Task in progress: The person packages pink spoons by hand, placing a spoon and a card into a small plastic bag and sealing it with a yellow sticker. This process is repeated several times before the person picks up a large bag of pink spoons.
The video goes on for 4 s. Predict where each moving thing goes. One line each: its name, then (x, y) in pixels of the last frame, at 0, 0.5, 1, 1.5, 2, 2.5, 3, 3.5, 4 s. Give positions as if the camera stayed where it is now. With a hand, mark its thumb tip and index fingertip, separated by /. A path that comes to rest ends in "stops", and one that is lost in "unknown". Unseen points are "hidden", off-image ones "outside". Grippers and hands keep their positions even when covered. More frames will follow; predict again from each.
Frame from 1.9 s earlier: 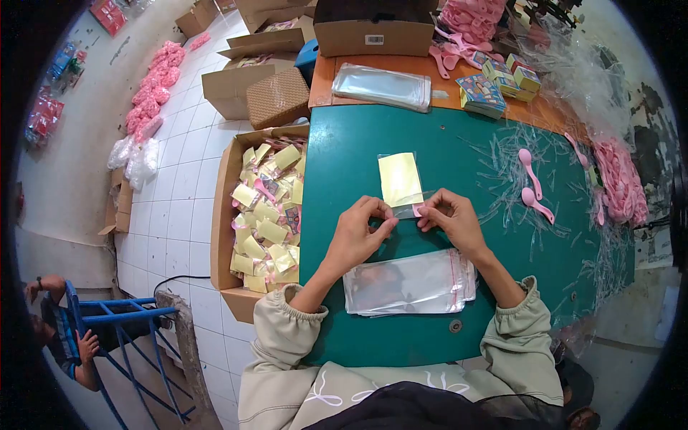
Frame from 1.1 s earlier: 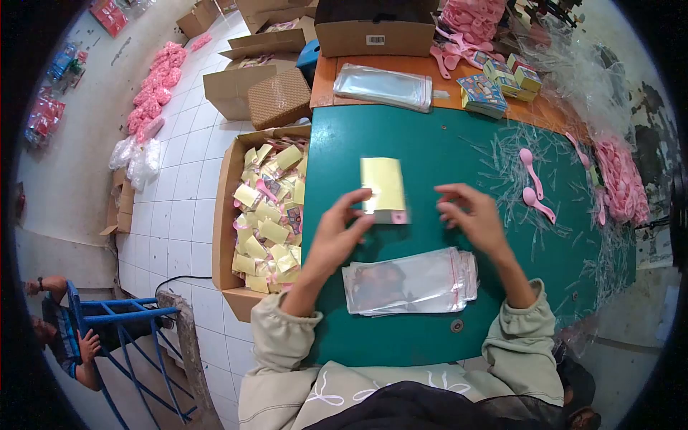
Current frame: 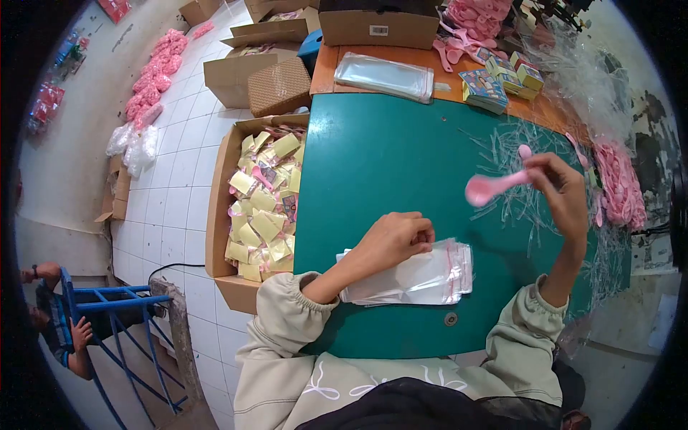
pink plastic spoon: (500, 185) (469, 212) (449, 204) (425, 195) (368, 218) (368, 226) (377, 227) (385, 222) (392, 223)
clear plastic bag: (414, 263) (418, 221) (425, 218) (417, 208) (392, 185) (396, 194) (400, 204) (408, 206) (412, 210)
picture card with yellow back: hidden hidden hidden hidden hidden (485, 85) (447, 189) (454, 195) (447, 202)
left hand: (429, 249)/(427, 238) (415, 213)/(411, 205) (419, 211)/(420, 197) (410, 192)/(423, 202) (368, 170)/(391, 176) (376, 177)/(398, 184) (396, 186)/(409, 194) (402, 191)/(410, 199) (408, 199)/(416, 200)
right hand: (533, 173)/(533, 167) (494, 194)/(499, 189) (480, 184)/(489, 180) (462, 173)/(457, 167) (488, 74)/(496, 74) (498, 76)/(504, 73) (471, 181)/(472, 172) (477, 189)/(478, 177) (470, 199)/(471, 187)

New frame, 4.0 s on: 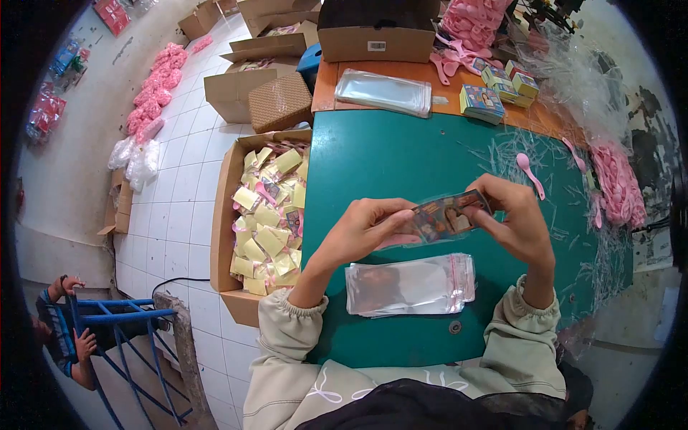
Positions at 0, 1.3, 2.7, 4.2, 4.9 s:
pink plastic spoon: (396, 239) (424, 189) (407, 205) (414, 208) (405, 211)
clear plastic bag: (414, 225) (416, 179) (397, 192) (397, 186) (392, 188)
picture card with yellow back: (447, 216) (408, 159) (398, 176) (397, 181) (391, 183)
left hand: (411, 215)/(418, 214) (392, 199)/(379, 173) (387, 210)/(379, 179) (392, 217)/(384, 213) (379, 219)/(373, 194)
right hand: (469, 212)/(470, 201) (434, 201)/(436, 182) (435, 256)/(438, 246) (422, 201)/(426, 201) (436, 199)/(432, 184)

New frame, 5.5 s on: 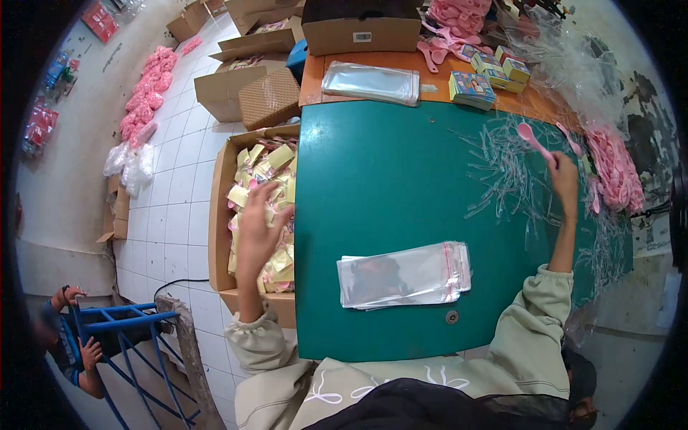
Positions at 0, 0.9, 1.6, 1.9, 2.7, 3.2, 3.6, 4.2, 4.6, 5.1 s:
pink plastic spoon: (536, 144) (463, 237) (437, 200) (423, 200) (367, 221) (388, 240) (405, 233) (415, 200) (408, 182) (404, 180)
clear plastic bag: hidden (419, 231) (413, 218) (411, 211) (394, 194) (408, 220) (415, 214) (424, 184) (397, 176) (388, 171)
picture card with yellow back: hidden hidden hidden hidden (470, 82) (430, 211) (420, 204) (409, 178) (387, 156) (386, 156)
left hand: (291, 211)/(280, 191) (416, 225)/(417, 218) (410, 210)/(416, 207) (401, 201)/(411, 209) (377, 179)/(397, 188) (404, 205)/(405, 207) (402, 218)/(397, 175) (384, 198)/(379, 162) (380, 192)/(367, 171) (381, 207)/(366, 170)
right hand: (549, 157)/(551, 158) (469, 214)/(474, 202) (455, 177)/(468, 167) (450, 177)/(455, 173) (485, 78)/(488, 74) (447, 209)/(450, 195) (439, 206)/(449, 197) (441, 180)/(446, 181) (422, 196)/(413, 169) (401, 227)/(401, 214)

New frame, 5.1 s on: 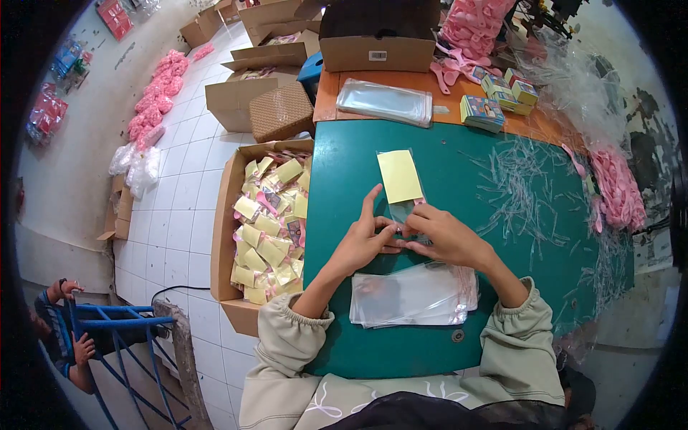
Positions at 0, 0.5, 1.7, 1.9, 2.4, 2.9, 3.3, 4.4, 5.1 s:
pink plastic spoon: (419, 201) (420, 208) (405, 207) (410, 205) (416, 204) (414, 209) (414, 210) hidden hidden
pink plastic spoon: (573, 159) (573, 159) (573, 159) (573, 159) (573, 159) (573, 159) (573, 159) (570, 156) (568, 180)
left hand: (393, 226)/(379, 189) (395, 226)/(381, 185) (386, 217)/(389, 204) (388, 217)/(392, 209) (393, 221)/(389, 215) (391, 218)/(383, 215) (390, 215)/(383, 205) (252, 272)/(250, 268) (258, 298)/(260, 297)
right hand: (412, 247)/(413, 234) (408, 254)/(410, 245) (431, 215)/(432, 205) (427, 218)/(427, 205) (423, 215)/(427, 206) (420, 202)/(422, 202) (419, 201)/(421, 193) (575, 159)/(574, 157) (586, 180)/(593, 179)

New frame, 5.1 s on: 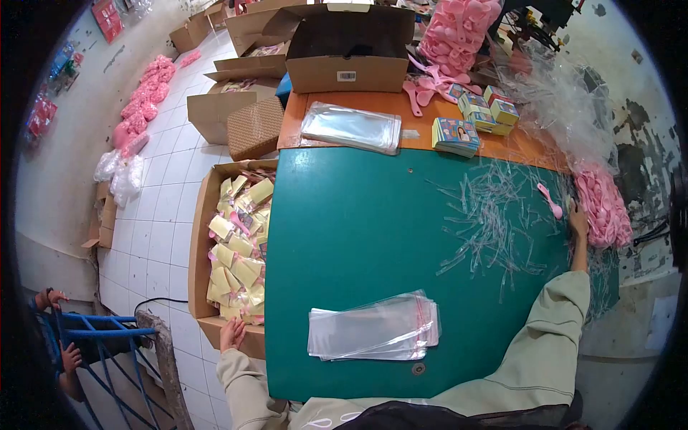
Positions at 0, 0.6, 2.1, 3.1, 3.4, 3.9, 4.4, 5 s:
pink plastic spoon: (549, 200) (549, 200) (571, 224) (389, 216) (340, 170) (371, 221) (431, 286) (430, 230)
clear plastic bag: hidden hidden hidden hidden hidden hidden (387, 307) (376, 280)
left hand: (232, 317)/(234, 316) (231, 317)/(234, 314) (202, 297)/(203, 292) (358, 241)/(361, 235) (332, 211)/(336, 202) (384, 260)/(385, 246) (395, 304)/(390, 295) (371, 272)/(369, 260)
right hand: (568, 200)/(576, 198) (555, 210)/(553, 193) (586, 212)/(587, 205) (489, 215)/(492, 198) (407, 269)/(390, 262) (405, 262)/(400, 240) (443, 277)/(440, 276) (457, 224)/(462, 216)

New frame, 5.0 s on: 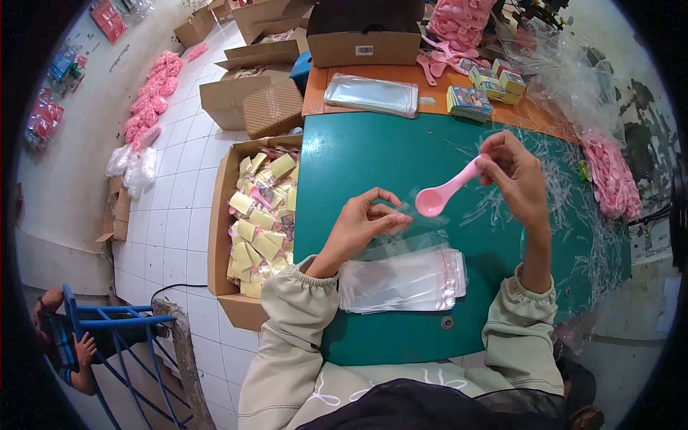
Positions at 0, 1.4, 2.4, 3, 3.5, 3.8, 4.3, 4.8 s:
pink plastic spoon: (451, 186) (433, 204) (364, 214) (367, 226) (371, 235) (389, 232) (384, 225) (385, 216)
clear plastic bag: (406, 224) (410, 231) (380, 190) (390, 210) (393, 230) (400, 227) (394, 210) (397, 204)
picture card with yellow back: hidden hidden (473, 99) (432, 167) (415, 215) (407, 218) (386, 203) (380, 198)
left hand: (401, 215)/(398, 205) (406, 214)/(416, 217) (364, 170)/(382, 176) (379, 186)/(393, 193) (391, 208)/(400, 197) (398, 217)/(402, 177) (357, 223)/(349, 176) (355, 207)/(344, 168)
right hand: (479, 161)/(482, 155) (450, 174)/(458, 168) (484, 92)/(494, 91) (458, 162)/(456, 152) (434, 206)/(436, 193) (421, 226)/(424, 212) (416, 207)/(428, 205) (421, 206)/(418, 199)

